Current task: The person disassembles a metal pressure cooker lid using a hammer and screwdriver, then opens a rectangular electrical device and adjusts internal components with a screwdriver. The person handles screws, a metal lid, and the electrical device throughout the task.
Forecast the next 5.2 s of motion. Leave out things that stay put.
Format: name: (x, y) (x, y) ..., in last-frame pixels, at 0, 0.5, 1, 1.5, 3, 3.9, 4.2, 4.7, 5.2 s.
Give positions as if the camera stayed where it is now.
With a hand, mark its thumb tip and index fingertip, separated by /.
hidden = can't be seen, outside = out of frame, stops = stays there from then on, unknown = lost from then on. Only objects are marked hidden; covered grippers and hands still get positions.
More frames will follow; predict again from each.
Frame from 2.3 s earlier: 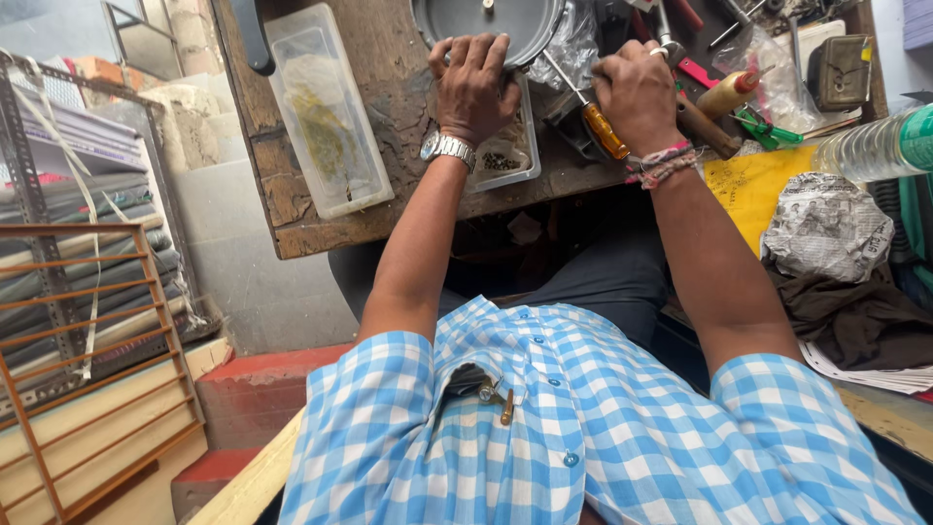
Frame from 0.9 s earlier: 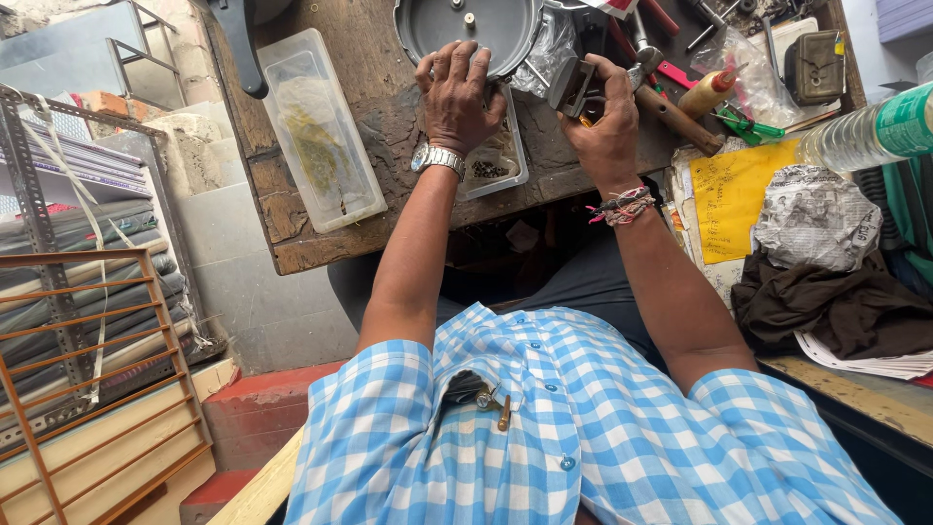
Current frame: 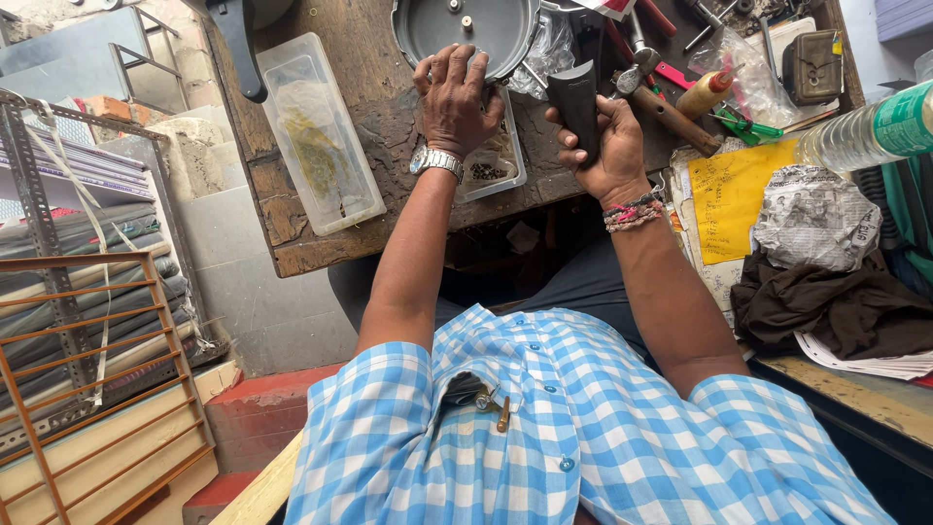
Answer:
black plastic cooker handle: (576, 111) (544, 135) (543, 133) (636, 130) stops
left hand: (492, 94)/(481, 55) (491, 92)/(482, 58) (497, 89)/(478, 69) (498, 90)/(479, 61) (448, 77)/(452, 77) (500, 85)/(494, 75) stops
right hand: (604, 93)/(566, 92) (550, 168)/(572, 133) (556, 165)/(570, 133) (648, 162)/(662, 142) (529, 164)/(527, 145) (535, 157)/(540, 150) stops

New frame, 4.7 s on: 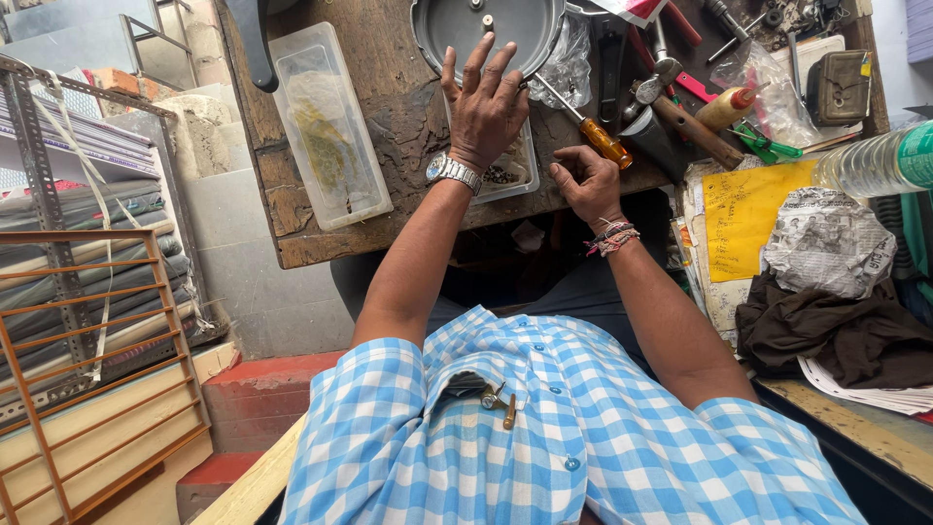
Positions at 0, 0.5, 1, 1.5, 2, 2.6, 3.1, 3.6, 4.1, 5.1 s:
ball-peen hammer with wooden handle: (685, 120) (685, 120) (685, 120) (685, 120) (685, 120) (685, 120) (695, 131) (695, 128) (720, 126) (603, 187)
left hand: (524, 88)/(519, 80) (525, 88)/(519, 81) (513, 87)/(516, 69) (515, 90)/(518, 66) (516, 89)/(517, 67) (515, 90)/(512, 56) (492, 75)/(483, 46) (491, 73)/(472, 44) (491, 74)/(472, 46) (446, 122)/(410, 86)
right hand: (551, 164)/(555, 158) (551, 164)/(556, 158) (547, 116)/(546, 115) (533, 81)/(534, 86) (532, 80)/(534, 86) (567, 113)/(571, 106) (722, 177)/(742, 156) (688, 148)/(712, 135) (708, 138)/(739, 125) (520, 224)/(518, 190)

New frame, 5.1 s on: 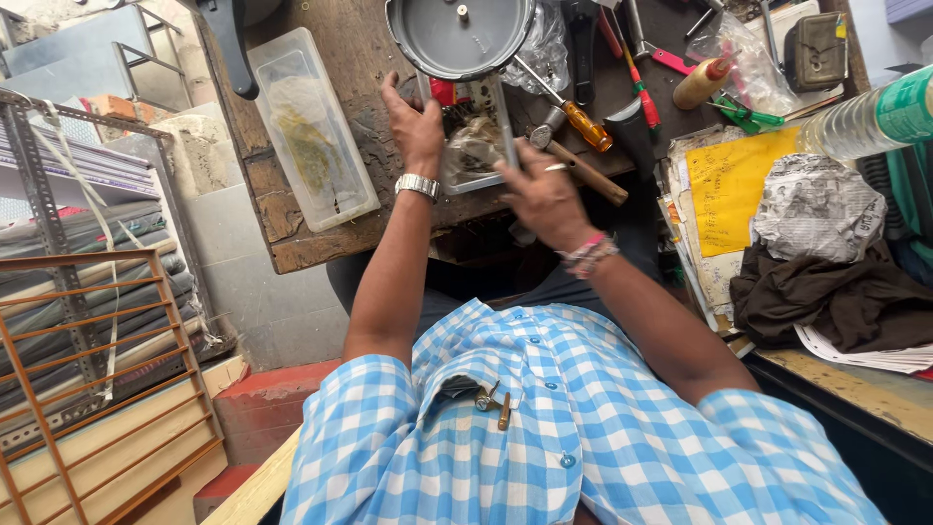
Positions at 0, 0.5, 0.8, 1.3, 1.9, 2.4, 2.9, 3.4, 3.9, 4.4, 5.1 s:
round metal pressure cooker lid: (461, 20) (458, 15) (469, 11) (504, 24) (533, 48) (537, 65) (556, 84) (551, 80) (555, 76) (558, 75) (548, 68)
clear plastic box of screws and packets: (469, 131) (442, 107) stops
steel T-handle socket wrench: (706, 12) (706, 12) (708, 19) (713, 35) (719, 53) (603, 149) (598, 137) (608, 139) (604, 110) (579, 91) (583, 81)
left hand: (427, 107)/(388, 75) (409, 7)/(391, 4) (418, 10)/(404, 9) (463, 45)/(440, 14) (477, 55)/(466, 27) (482, 70)/(470, 42) (500, 93)/(500, 71) (497, 93)/(490, 67) (501, 88)/(498, 64) stops
right hand: (505, 198)/(498, 164) (589, 69)/(583, 58) (633, 38)/(645, 14) unknown

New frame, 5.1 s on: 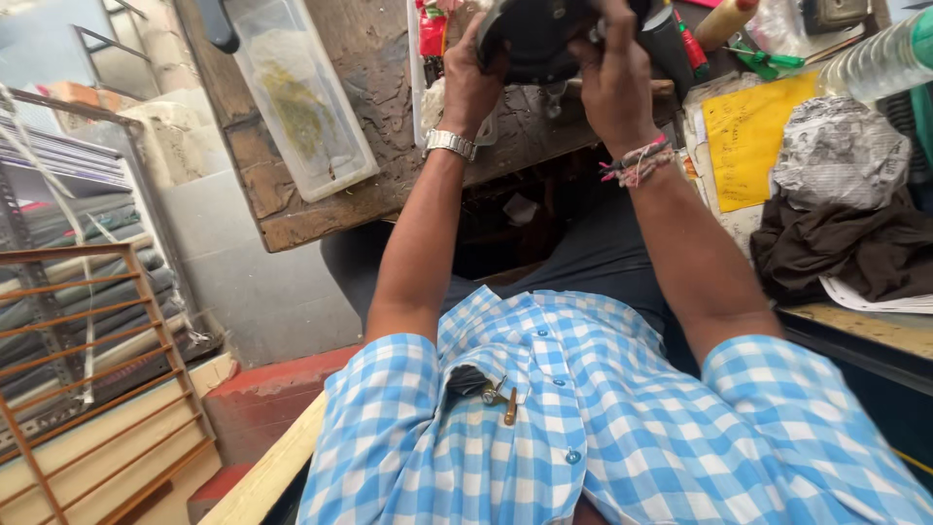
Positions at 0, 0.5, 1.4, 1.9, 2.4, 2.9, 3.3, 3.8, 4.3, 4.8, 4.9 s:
round metal pressure cooker lid: (554, 26) (562, 31) (555, 41) (559, 33) (563, 37) (541, 26) (569, 30) (577, 37) (573, 46) stops
steel T-handle socket wrench: (596, 35) (583, 57) (609, 61) (596, 50) (625, 133) (645, 193) (654, 208) (631, 187) (629, 180) (606, 119) (597, 110)
left hand: (507, 49)/(500, 16) (508, 51)/(498, 12) (509, 50)/(498, 15) (510, 50)/(503, 22) (509, 51)/(496, 13) (509, 27)/(501, 17) (516, 30)/(503, 2) (524, 36)/(515, 11) (519, 62)/(507, 38) (517, 66)/(507, 47) (516, 66)/(506, 48)
right hand: (578, 48)/(592, 12) (577, 54)/(587, 17) (587, 54)/(605, 18) (581, 48)/(598, 18) (578, 53)/(592, 17) (645, 167)/(676, 134) (650, 185)/(678, 153) (633, 162)/(661, 127) (634, 149)/(666, 111) (608, 73)/(627, 37) (598, 70)/(615, 34)

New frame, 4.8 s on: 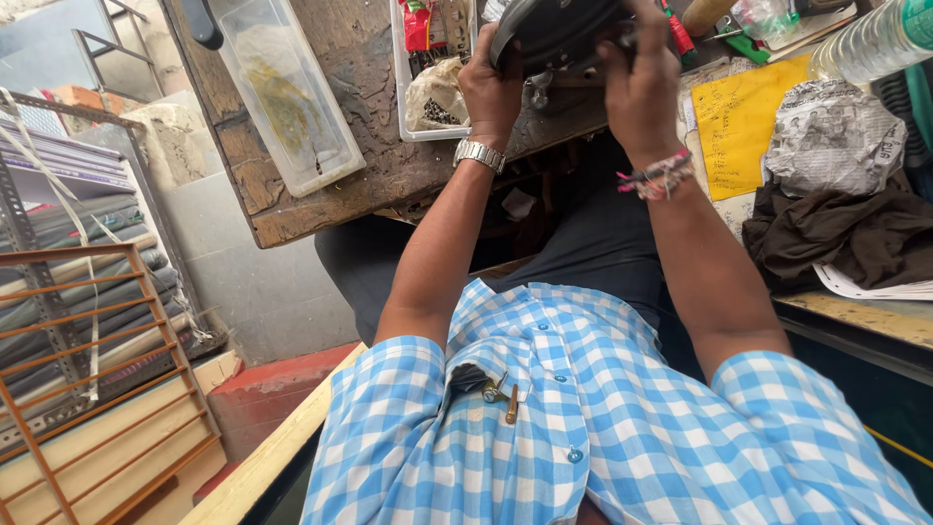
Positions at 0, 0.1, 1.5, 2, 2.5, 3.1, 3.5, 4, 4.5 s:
round metal pressure cooker lid: (569, 23) (568, 23) outside outside (561, 8) (511, 9) (515, 8) (529, 10) (481, 3)
steel T-handle socket wrench: (620, 44) (611, 41) hidden hidden hidden (639, 34) (622, 17) stops
left hand: (515, 43)/(506, 23) (515, 43)/(504, 25) (517, 30)/(503, 10) (509, 32)/(497, 10) (505, 33)/(493, 13) (484, 37)/(478, 29) (489, 40)/(479, 29) (492, 45)/(481, 27) (471, 42)/(453, 28)
right hand: (609, 38)/outside (600, 37)/outside (582, 15)/outside (569, 11)/outside (572, 15)/outside (644, 47)/(655, 39) (591, 61)/(595, 24) (547, 92)/(547, 66) (552, 55)/(545, 53)

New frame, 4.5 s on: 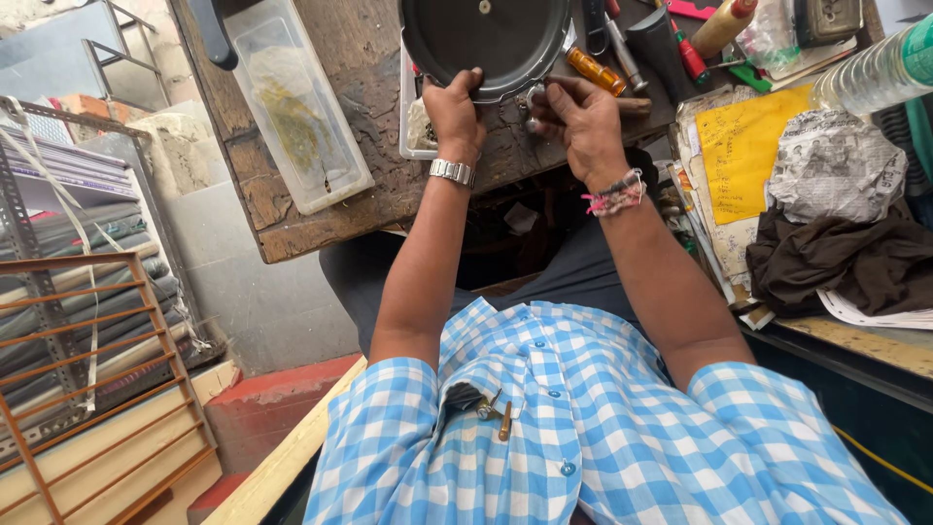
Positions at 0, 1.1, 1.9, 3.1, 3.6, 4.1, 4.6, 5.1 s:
round metal pressure cooker lid: (484, 26) (533, 27) outside stops
clear plastic box of screws and packets: (426, 102) (426, 102) (426, 62) (346, 8) (342, 1) outside outside (338, 1)
left hand: (474, 66)/(457, 51) (486, 63)/(487, 61) (515, 77)/(503, 56) (393, 35)/outside (394, 28)/outside (397, 20)/outside (396, 22)/outside (397, 19)/outside
right hand: (553, 84)/(546, 81) (572, 86)/(570, 85) (616, 90)/(638, 69) (558, 99)/(555, 84) (544, 7)/(542, 14) outside (515, 86)/(514, 59) (524, 88)/(525, 65)

